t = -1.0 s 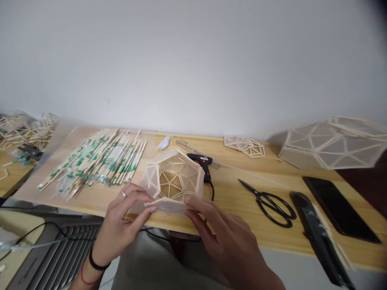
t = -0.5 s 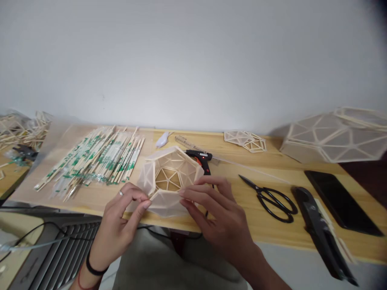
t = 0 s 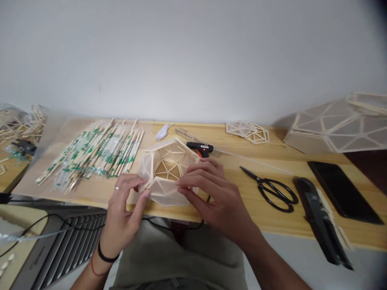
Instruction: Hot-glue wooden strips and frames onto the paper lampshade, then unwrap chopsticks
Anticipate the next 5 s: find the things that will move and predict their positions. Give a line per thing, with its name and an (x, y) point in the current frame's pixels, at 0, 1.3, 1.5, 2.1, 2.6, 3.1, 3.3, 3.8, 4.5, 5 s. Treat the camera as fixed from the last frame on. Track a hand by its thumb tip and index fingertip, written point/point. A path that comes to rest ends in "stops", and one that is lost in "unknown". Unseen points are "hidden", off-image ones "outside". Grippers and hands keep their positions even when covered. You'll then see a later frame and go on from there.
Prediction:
paper lampshade with wooden frame: (169, 168) (169, 157) (169, 156) (171, 157) (175, 156) (168, 157) (168, 157) (166, 159) (184, 165) (176, 168)
pentagonal wood and paper panel: (163, 192) (167, 165) (168, 159) (170, 163) (175, 165) (167, 166) (162, 169) (159, 174) (170, 153) (168, 149)
left hand: (146, 191)/(147, 182) (159, 182)/(152, 152) (160, 178)/(158, 151) (159, 180)/(158, 157) (166, 181)/(163, 160) (159, 184)/(153, 161) (154, 185)/(147, 164) (150, 187)/(145, 173) (163, 181)/(152, 147) (177, 184)/(153, 138)
right hand: (180, 183)/(178, 189) (187, 156)/(185, 155) (183, 148)/(185, 150) (184, 151)/(188, 156) (190, 148)/(195, 157) (186, 153)/(185, 160) (180, 160)/(179, 162) (176, 166)/(177, 166) (205, 177)/(206, 181) (200, 176)/(198, 182)

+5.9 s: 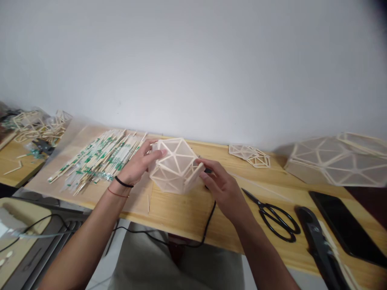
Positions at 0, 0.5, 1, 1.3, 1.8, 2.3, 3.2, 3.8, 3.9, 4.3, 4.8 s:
paper lampshade with wooden frame: (175, 167) (170, 181) stops
pentagonal wood and paper panel: (174, 155) (158, 167) (169, 163) (171, 162) (172, 162) (147, 138) (141, 142) (136, 139) (138, 137) (143, 138) (152, 141)
black hot glue gun: (207, 165) (207, 165) (207, 166) (229, 160) (234, 150) (217, 151) (192, 150) (194, 150) (194, 150) (224, 147) (220, 149)
left hand: (167, 149)/(163, 144) (154, 157)/(155, 150) (172, 151)/(179, 149) (172, 149)/(177, 142) (180, 177)/(179, 150) (134, 127)/(152, 132) (125, 129)/(150, 127) (113, 122)/(147, 126) (113, 121)/(147, 126) (120, 121)/(154, 129) (132, 128)/(164, 132)
right hand: (201, 171)/(195, 161) (208, 173)/(214, 182) (204, 171)/(208, 174) (216, 171)/(214, 169) (214, 158)/(212, 161) (200, 162)/(202, 168) (182, 158)/(197, 171) (182, 158)/(195, 171) (183, 158)/(192, 170) (206, 155)/(215, 167) (207, 157)/(214, 167)

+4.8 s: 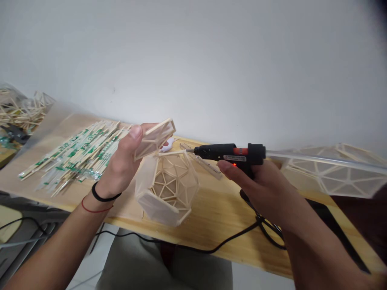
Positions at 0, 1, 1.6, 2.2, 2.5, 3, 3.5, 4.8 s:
pentagonal wood and paper panel: (155, 139) (164, 137) (173, 145) (173, 143) (172, 142) (177, 166) (171, 165) (172, 168)
black hot glue gun: (235, 154) (262, 186) (259, 196) (257, 197) (248, 190) (227, 193) (234, 193) (234, 193)
left hand: (131, 119)/(170, 128) (152, 131)/(173, 131) (168, 144)/(181, 138) (168, 144)/(181, 136) (166, 147)/(179, 136) (190, 197)/(196, 149) (174, 186)/(189, 154) (159, 178)/(163, 149)
right hand: (217, 161)/(222, 173) (234, 189)/(238, 205) (232, 197)/(244, 219) (234, 198)/(236, 212) (242, 189)/(229, 201) (227, 190)/(234, 207) (206, 183)/(203, 177) (193, 178)/(185, 163)

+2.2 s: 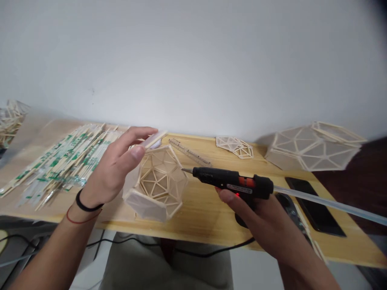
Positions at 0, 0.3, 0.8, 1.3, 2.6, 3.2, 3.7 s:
paper lampshade with wooden frame: (155, 183) (155, 183) (155, 183) (155, 183) (154, 189) (163, 191) (161, 192)
pentagonal wood and paper panel: (149, 141) (149, 140) (156, 164) (153, 164) (156, 165) (164, 169) (162, 171)
black hot glue gun: (238, 184) (233, 178) (216, 183) (222, 182) stops
left hand: (142, 143)/(159, 133) (141, 146)/(156, 133) (172, 193)/(174, 145) (159, 184)/(170, 150) (143, 177)/(145, 148) (151, 187)/(145, 151) (148, 183)/(144, 152)
right hand: (217, 188)/(221, 200) (226, 178)/(218, 191) (216, 180)/(224, 196) (191, 176)/(189, 171) (179, 173)/(169, 159) (182, 174)/(174, 159) (181, 176)/(171, 158)

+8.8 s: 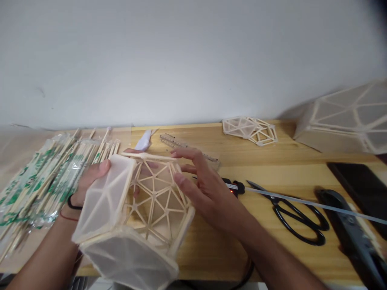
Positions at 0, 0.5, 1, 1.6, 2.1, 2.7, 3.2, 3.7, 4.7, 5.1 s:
paper lampshade with wooden frame: (137, 219) (142, 222) (146, 220) (150, 171) (148, 174) (150, 182) (151, 198) (154, 184) (157, 186) (157, 186)
pentagonal wood and paper panel: (105, 194) (112, 195) (118, 193) (145, 161) (126, 168) (130, 187) (129, 212) (133, 191) (141, 190) (140, 189)
black hot glue gun: (233, 187) (233, 187) (233, 187) (233, 187) (233, 187) (221, 183) (244, 185) (291, 268) (256, 282) outside
left hand: (104, 160)/(140, 154) (112, 165)/(139, 156) (108, 164)/(146, 157) (87, 165)/(117, 136) (105, 163)/(123, 139) (99, 190)/(130, 143) (91, 223)/(133, 150) (101, 198)/(134, 145) (111, 199)/(138, 148) (111, 200)/(137, 147)
right hand: (173, 173)/(171, 160) (176, 172)/(173, 161) (173, 171)/(173, 160) (166, 194)/(202, 153) (176, 197)/(189, 154) (222, 197)/(229, 197) (233, 198)/(227, 199) (242, 271)/(231, 272) (223, 256)/(222, 262) (230, 273)/(227, 279)

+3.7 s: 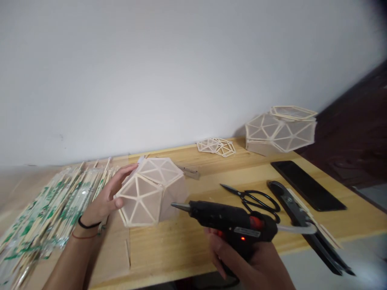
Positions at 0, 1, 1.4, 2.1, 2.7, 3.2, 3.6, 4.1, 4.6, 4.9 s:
paper lampshade with wooden frame: (152, 192) (155, 191) (155, 191) (154, 193) (157, 205) (156, 205) (156, 205) (156, 206) (157, 203) (158, 202)
pentagonal wood and paper panel: (138, 198) (143, 196) (143, 195) (143, 199) (141, 218) (140, 219) (141, 219) (141, 219) (143, 215) (142, 214)
black hot glue gun: (236, 224) (217, 235) (214, 241) (213, 201) (212, 176) (189, 180) (188, 180) (189, 180) (199, 192) (206, 148)
left hand: (119, 201)/(136, 166) (126, 200)/(139, 168) (126, 201)/(139, 168) (126, 203)/(139, 168) (126, 224)/(141, 173) (127, 223)/(143, 173) (126, 224)/(143, 173) (127, 223)/(143, 173) (128, 220)/(143, 172) (127, 219)/(142, 172)
right hand: (206, 227)/(209, 242) (198, 224)/(197, 228) (201, 231)/(199, 233) unknown

